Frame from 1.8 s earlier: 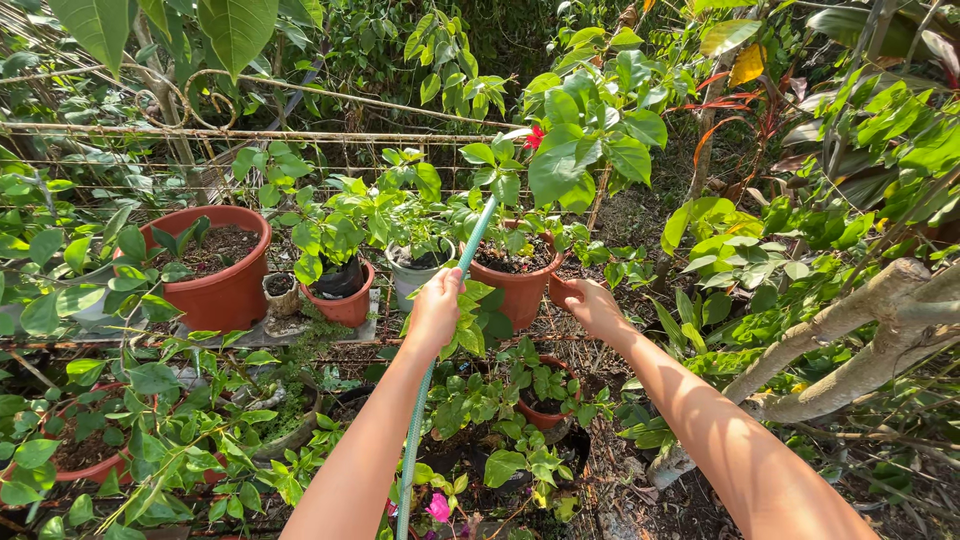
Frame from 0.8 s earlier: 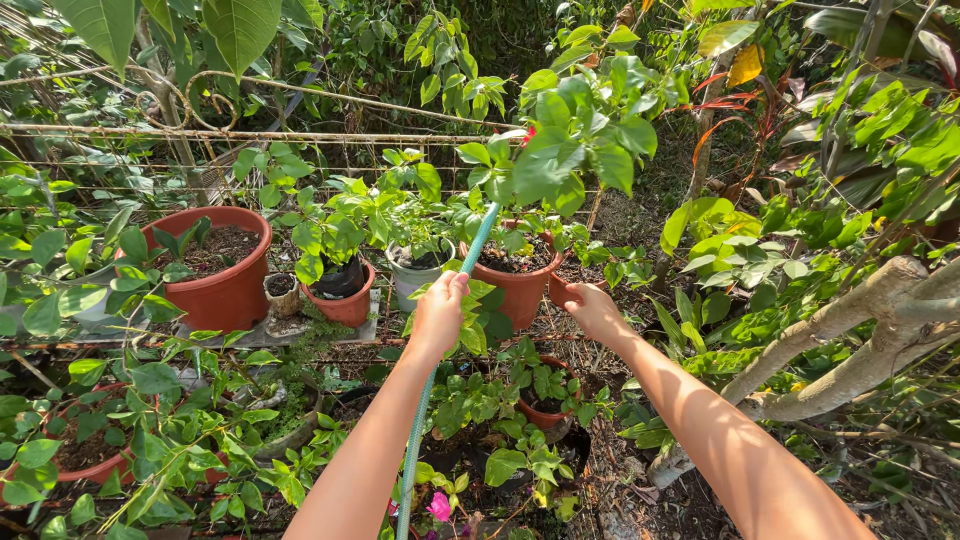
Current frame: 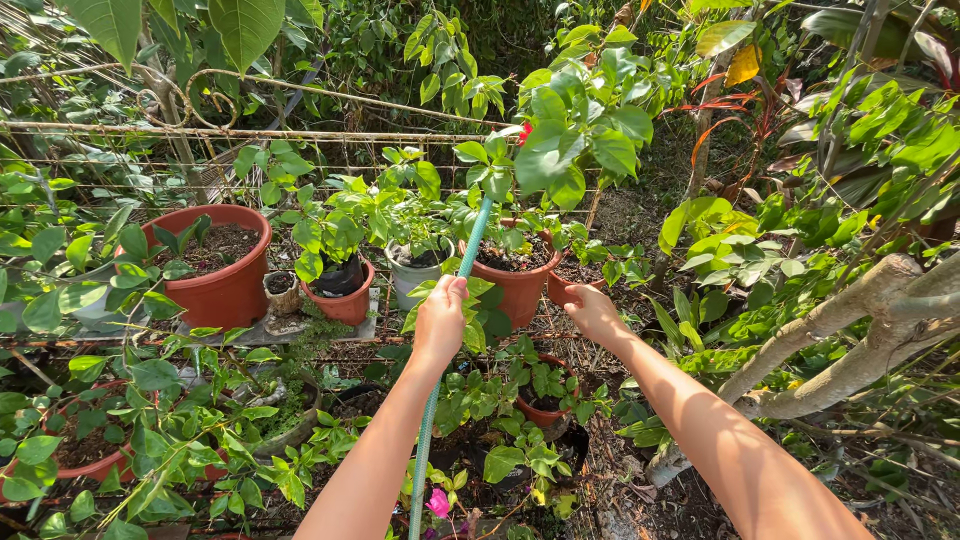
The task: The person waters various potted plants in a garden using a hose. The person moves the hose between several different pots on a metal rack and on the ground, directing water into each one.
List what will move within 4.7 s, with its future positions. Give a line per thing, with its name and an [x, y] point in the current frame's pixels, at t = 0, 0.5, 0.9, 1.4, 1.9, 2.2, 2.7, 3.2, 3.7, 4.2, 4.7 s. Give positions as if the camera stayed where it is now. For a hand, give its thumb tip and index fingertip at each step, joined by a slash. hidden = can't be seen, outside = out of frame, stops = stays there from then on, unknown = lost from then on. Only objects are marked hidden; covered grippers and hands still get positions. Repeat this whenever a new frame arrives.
green garden hose: [465, 270] [451, 283] [450, 303] [483, 314] [500, 261] [503, 248] [497, 255] [497, 259] [504, 266] [508, 279] [500, 297]
left hand: [457, 277]/[464, 296] [443, 292]/[451, 311] [444, 314]/[449, 333] [473, 325]/[479, 344] [497, 268]/[497, 286] [498, 256]/[499, 272] [494, 263]/[494, 278] [493, 267]/[492, 281] [498, 277]/[500, 286] [501, 290]/[502, 301] [491, 305]/[497, 313]
right hand: [567, 306]/[569, 287] [562, 303]/[564, 284] [554, 307]/[557, 288] [560, 308]/[563, 289] [578, 310]/[579, 290] [583, 312]/[586, 291] [585, 311]/[588, 292] [583, 311]/[586, 291] [587, 314]/[591, 295] [584, 315]/[587, 298] [576, 317]/[578, 297]

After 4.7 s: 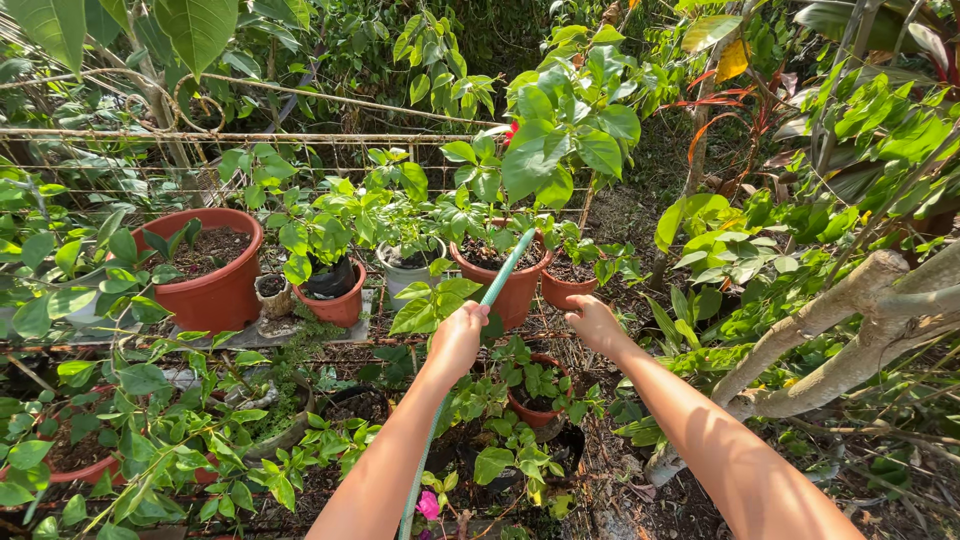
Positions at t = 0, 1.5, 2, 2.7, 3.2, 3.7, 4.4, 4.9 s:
green garden hose: [489, 297] [447, 328] [437, 327] [417, 309] [421, 306] [360, 277] [327, 264] [337, 242]
left hand: [479, 305]/[486, 313] [440, 340]/[449, 355] [430, 340]/[439, 357] [410, 315]/[416, 333] [412, 314]/[419, 330] [351, 289]/[364, 310] [320, 272]/[334, 293] [331, 251]/[343, 272]
right hand: [568, 315]/[570, 296] [546, 315]/[546, 296] [531, 318]/[530, 300] [525, 354]/[530, 334] [533, 345]/[537, 327] [513, 338]/[516, 318] [483, 323]/[486, 303] [491, 320]/[492, 300]

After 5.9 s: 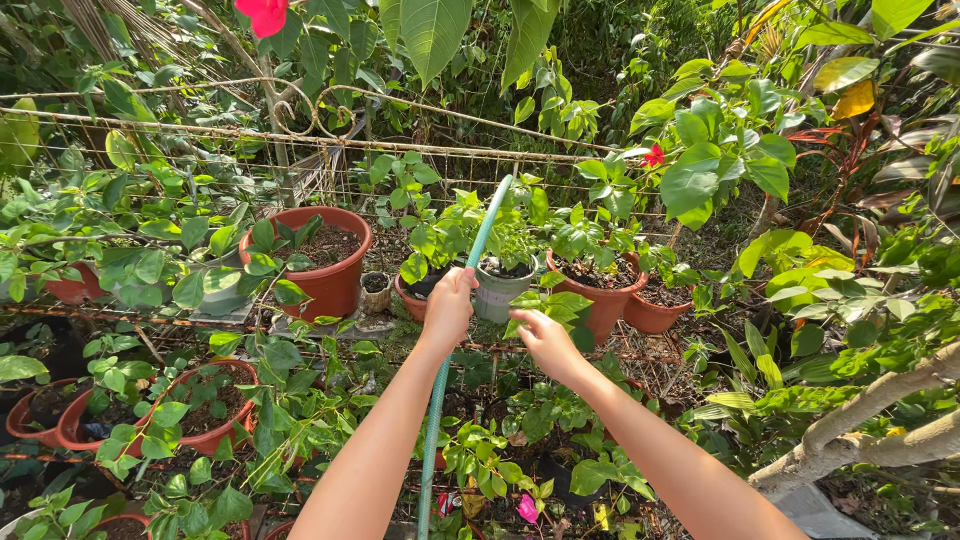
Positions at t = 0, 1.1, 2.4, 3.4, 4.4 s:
green garden hose: [473, 261] [495, 287] [486, 288] [483, 298] [481, 311]
left hand: [467, 269]/[473, 288] [488, 293]/[504, 288] [479, 289]/[488, 317] [473, 299]/[483, 328] [472, 311]/[484, 339]
right hand: [521, 330]/[512, 314] [491, 265]/[488, 251] [481, 266]/[481, 256] [479, 278]/[477, 273] [476, 290]/[475, 284]

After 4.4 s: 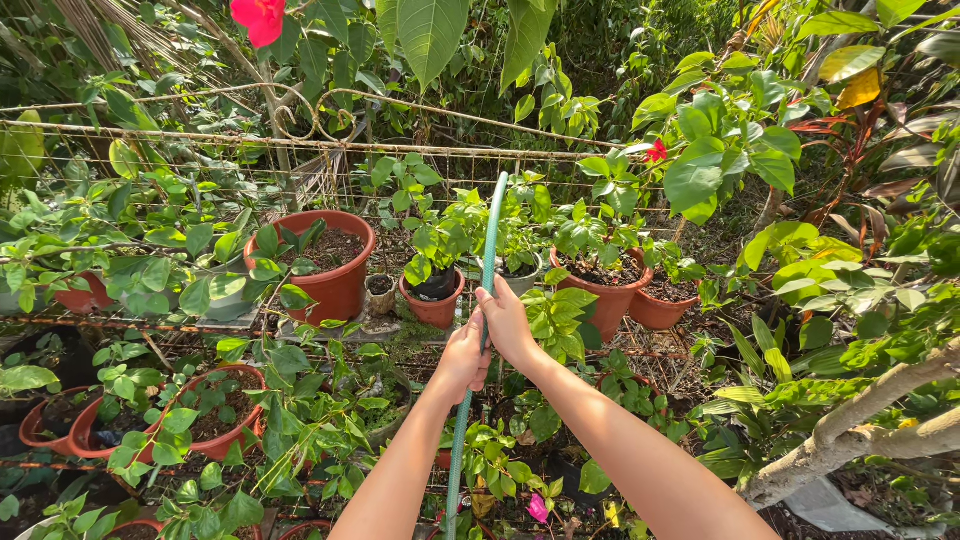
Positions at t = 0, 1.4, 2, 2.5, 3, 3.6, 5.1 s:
green garden hose: [485, 312] [586, 305] [564, 317] [553, 314] [556, 318] [550, 313] [483, 309]
left hand: [475, 312]/[488, 340] [582, 315]/[582, 336] [557, 330]/[571, 339] [541, 324]/[553, 338] [545, 329]/[558, 342] [543, 327]/[555, 343] [472, 311]/[483, 340]
right hand: [479, 291]/[478, 285] [589, 221]/[584, 222] [557, 245]/[559, 228] [554, 245]/[558, 223] [559, 244]/[560, 226] [556, 223]/[558, 199] [476, 233]/[472, 209]

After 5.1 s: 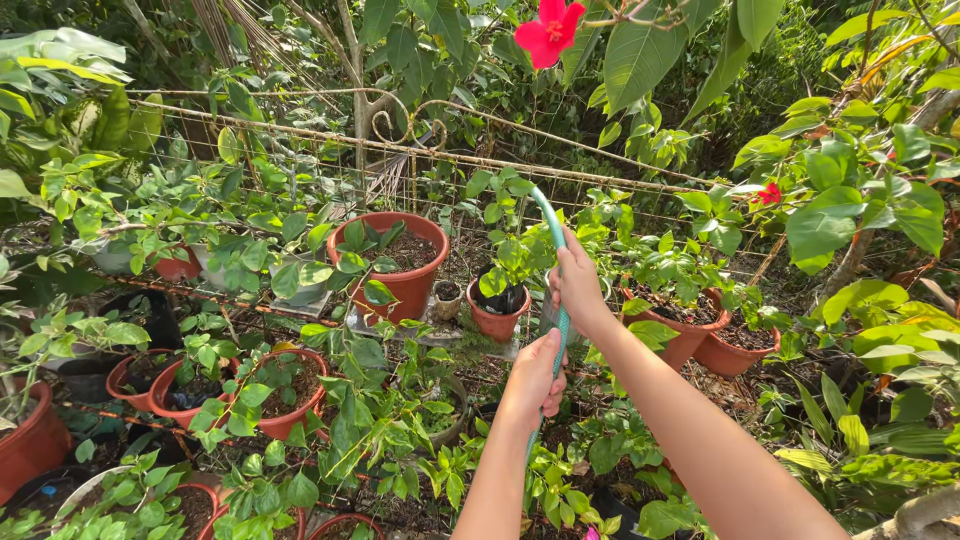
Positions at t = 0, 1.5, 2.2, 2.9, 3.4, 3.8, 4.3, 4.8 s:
green garden hose: [562, 328] [559, 345] [558, 348] [561, 325] [559, 320] [562, 331] [561, 344] [565, 359]
left hand: [555, 329]/[561, 359] [548, 347]/[556, 380] unknown
right hand: [563, 251]/[559, 227] [556, 277]/[555, 261] [557, 281]/[555, 262] [562, 257]/[564, 234] [561, 254]/[563, 232] [564, 263]/[567, 245] [560, 278]/[562, 261] [566, 294]/[568, 275]

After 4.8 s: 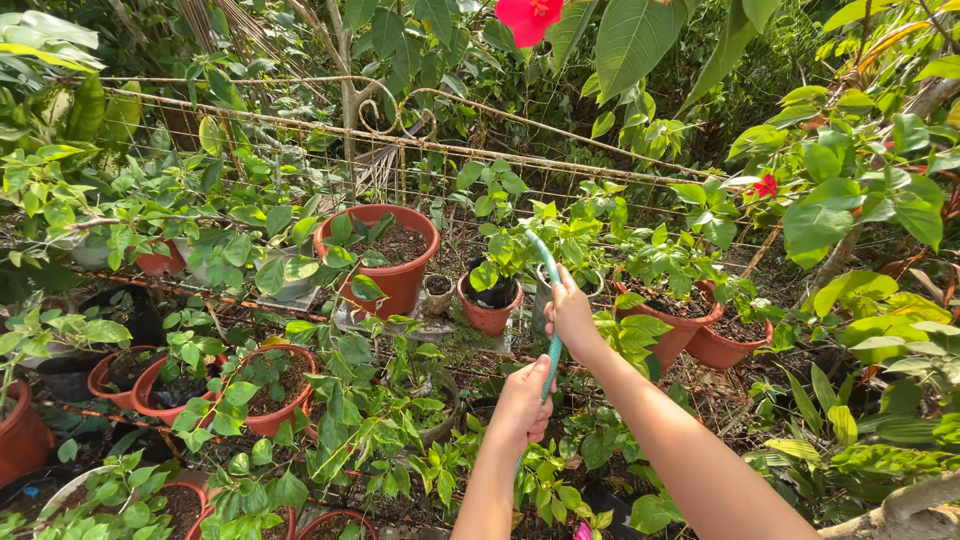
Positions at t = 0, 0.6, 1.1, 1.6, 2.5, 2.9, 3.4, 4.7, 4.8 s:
green garden hose: [555, 351] [539, 361] [502, 355] [482, 327] [454, 330] [425, 296] [400, 304] [385, 329] [386, 329]
left hand: [544, 357]/[548, 388] [528, 370]/[534, 403] [498, 366]/[506, 396] [474, 335]/[478, 364] [438, 334]/[441, 367] [414, 304]/[422, 337] [394, 312]/[403, 336] [369, 339]/[381, 362] [369, 339]/[382, 362]
right hand: [555, 285]/[558, 266] [536, 297]/[533, 275] [491, 283]/[484, 262] [481, 269]/[480, 250] [458, 268]/[461, 253] [417, 235]/[413, 217] [388, 250]/[391, 232] [383, 272]/[397, 251] [386, 274]/[400, 252]

